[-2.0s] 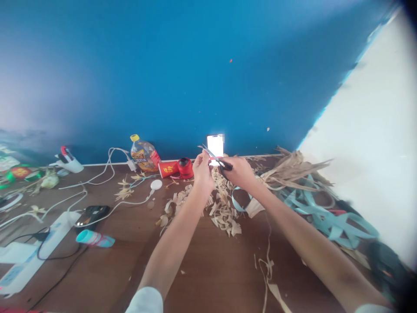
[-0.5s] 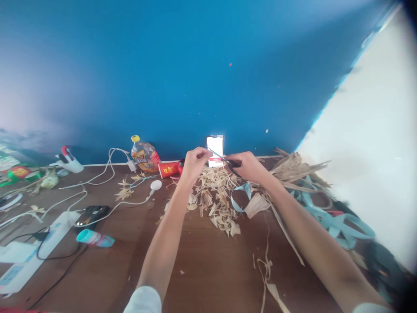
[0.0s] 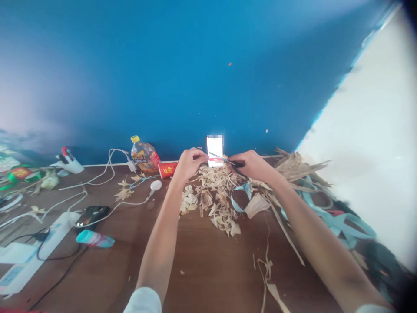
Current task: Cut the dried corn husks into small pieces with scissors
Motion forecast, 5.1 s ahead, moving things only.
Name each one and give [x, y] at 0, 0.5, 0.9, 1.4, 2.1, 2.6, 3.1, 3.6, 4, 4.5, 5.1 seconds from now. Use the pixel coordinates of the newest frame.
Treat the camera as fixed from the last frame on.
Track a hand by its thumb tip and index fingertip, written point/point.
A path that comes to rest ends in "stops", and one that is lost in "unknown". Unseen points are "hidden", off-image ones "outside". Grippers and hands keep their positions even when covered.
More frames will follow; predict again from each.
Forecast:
black-handled scissors: [227, 160] [227, 162] [233, 150] [225, 153] [227, 150] [228, 148] [228, 147] [225, 152] [231, 146] [217, 160] [214, 163]
small corn husk piece: [209, 157] [212, 160] [211, 155] [220, 161] [222, 161] [223, 160] [225, 159] [222, 157] [220, 157] [204, 153] [202, 154]
left hand: [210, 157]/[209, 160] [212, 160]/[209, 163] [211, 152]/[213, 154] [222, 165]/[224, 165] [222, 161]/[221, 162] [227, 160]/[225, 163] [229, 159]/[226, 167] [226, 156]/[222, 165] [222, 152]/[223, 159] [201, 145]/[204, 153] [201, 148]/[204, 158]
right hand: [232, 167]/[226, 166] [236, 167]/[228, 167] [233, 159]/[231, 153] [227, 163]/[225, 152] [229, 162]/[227, 153] [228, 160]/[227, 150] [231, 159]/[227, 148] [231, 162]/[222, 149] [230, 158]/[227, 146] [223, 168]/[218, 160] [223, 171]/[216, 161]

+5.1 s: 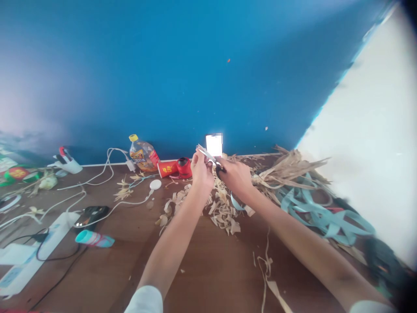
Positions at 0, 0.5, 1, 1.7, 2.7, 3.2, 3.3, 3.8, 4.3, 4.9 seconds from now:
black-handled scissors: [214, 161] [213, 161] [218, 158] [221, 155] [223, 155] [225, 154] [224, 154] [226, 156] stops
small corn husk piece: [201, 152] [201, 152] [201, 150] [205, 148] [206, 149] [208, 150] [208, 150] [210, 153] stops
left hand: [200, 146]/[203, 156] [199, 146]/[204, 156] [199, 143]/[204, 152] [206, 145]/[209, 151] [209, 146]/[211, 153] [211, 148]/[212, 152] [210, 148]/[212, 153] [211, 152]/[212, 159] [212, 152]/[214, 154] [213, 154]/[213, 158]
right hand: [223, 169]/[216, 159] [223, 171]/[216, 166] [224, 166]/[218, 162] [226, 163]/[220, 162] [228, 163]/[222, 162] [231, 161]/[225, 157] [232, 162]/[225, 158] [236, 162]/[226, 159] stops

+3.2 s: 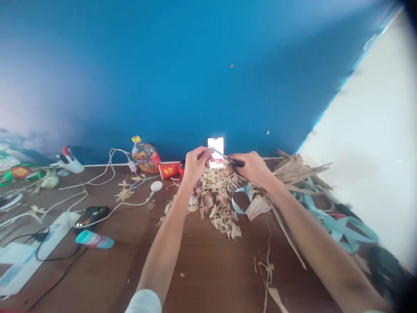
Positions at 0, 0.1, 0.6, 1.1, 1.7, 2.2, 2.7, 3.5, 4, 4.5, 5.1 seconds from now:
black-handled scissors: [226, 157] [226, 157] [227, 160] [229, 159] [229, 161] [231, 154] [231, 153] [233, 155] [235, 156] [242, 148] [233, 153]
small corn husk piece: [210, 153] [210, 153] [211, 156] [212, 155] [214, 157] [216, 155] [219, 160] [190, 189] hidden hidden hidden
broad pale corn husk: [259, 207] [259, 207] [259, 207] [259, 207] [259, 207] [259, 207] [259, 207] [259, 207] [260, 207] [243, 182] [225, 159]
left hand: [212, 151]/[214, 155] [212, 151]/[213, 156] [213, 155]/[214, 162] [214, 155]/[215, 157] [215, 157]/[215, 161] [215, 155]/[219, 155] [218, 158]/[218, 160] [191, 194]/[191, 189] [258, 205]/[248, 203] [238, 183]/[235, 184] [230, 166]/[227, 170]
right hand: [233, 165]/[226, 160] [234, 165]/[227, 161] [237, 165]/[228, 162] [238, 165]/[230, 161] [238, 166]/[228, 162] [236, 162]/[229, 158] [234, 163]/[231, 158] [234, 163]/[234, 165] [236, 164]/[236, 166] [240, 158]/[240, 155] [228, 164]/[230, 155]

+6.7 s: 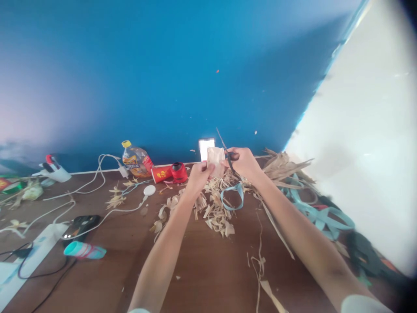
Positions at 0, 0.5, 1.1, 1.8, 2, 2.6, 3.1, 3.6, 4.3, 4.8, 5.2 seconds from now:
black-handled scissors: [226, 150] [229, 149] [229, 149] [229, 155] [229, 163] [226, 167] [227, 173] [227, 173] [226, 155] [224, 155] [231, 146]
broad pale corn husk: [216, 161] [218, 161] [217, 161] [208, 157] [211, 158] [214, 159] [215, 167] [219, 167] [215, 170] [217, 167] [214, 165]
left hand: [216, 165]/[213, 172] [215, 167]/[215, 171] [218, 167]/[216, 172] [208, 166]/[207, 170] [210, 167]/[209, 170] [212, 170]/[212, 174] [215, 176]/[212, 181] [217, 178]/[214, 181] [219, 172]/[217, 173] [217, 169]/[217, 174] [213, 163]/[212, 168]
right hand: [221, 164]/[222, 155] [224, 161]/[225, 153] [224, 161]/[224, 154] [234, 168]/[228, 161] [233, 175]/[224, 167] [230, 178]/[225, 176] [236, 182]/[232, 184] [234, 182]/[230, 185] [222, 166]/[220, 161] [224, 163]/[222, 155] [232, 158]/[230, 151]

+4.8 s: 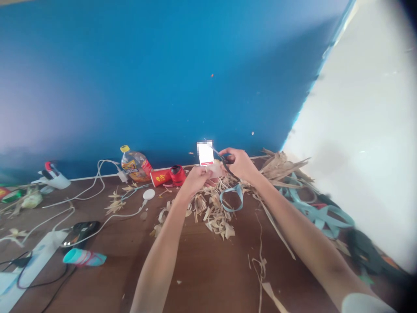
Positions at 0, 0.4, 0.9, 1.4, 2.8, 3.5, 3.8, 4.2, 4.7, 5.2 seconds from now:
black-handled scissors: [222, 157] [229, 148] [217, 165] [216, 166] [218, 161] [218, 157] [220, 156] [221, 154] [217, 157] [205, 167]
broad pale corn husk: [215, 170] [212, 167] [202, 160] [204, 162] [211, 167] [210, 167] [213, 169] [215, 168] [204, 163] [195, 162]
left hand: [215, 171]/[216, 176] [211, 166]/[211, 170] [205, 161]/[206, 162] [205, 162]/[206, 164] [210, 164]/[212, 169] [211, 164]/[212, 167] [218, 165]/[218, 166] [216, 164]/[216, 169] [206, 161]/[206, 166] [199, 160]/[199, 167]
right hand: [223, 165]/[220, 157] [230, 160]/[228, 153] [221, 175]/[217, 170] [218, 176]/[215, 171] [218, 170]/[217, 165] [217, 167]/[217, 159] [218, 166]/[217, 158] [217, 164]/[217, 158] [216, 167]/[214, 159] [211, 178]/[206, 172]

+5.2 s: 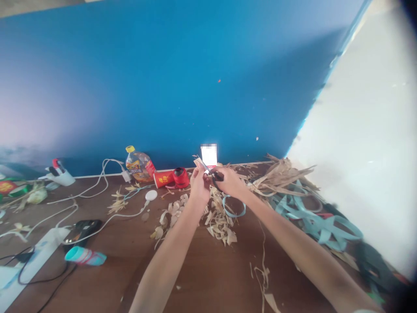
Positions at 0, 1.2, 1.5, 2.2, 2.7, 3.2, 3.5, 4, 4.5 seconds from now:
black-handled scissors: [208, 170] [218, 170] [221, 170] [225, 171] [226, 161] [221, 161] [221, 160] [222, 158] [210, 169]
broad pale corn husk: [199, 164] [205, 164] [207, 167] [210, 170] [211, 170] [215, 173] [216, 172] [211, 165] [199, 164]
left hand: [203, 163]/[203, 170] [208, 163]/[208, 166] [209, 165]/[208, 169] [214, 170]/[213, 172] [213, 169]/[212, 171] [220, 176]/[218, 176] [222, 173]/[221, 176] [214, 164]/[213, 171] [206, 166]/[203, 168]
right hand: [215, 181]/[209, 175] [223, 177]/[218, 179] [224, 179]/[219, 180] [232, 177]/[229, 180] [233, 169]/[225, 168] [222, 171]/[218, 164] [222, 170]/[218, 161] [224, 171]/[219, 162] [218, 180]/[210, 170]

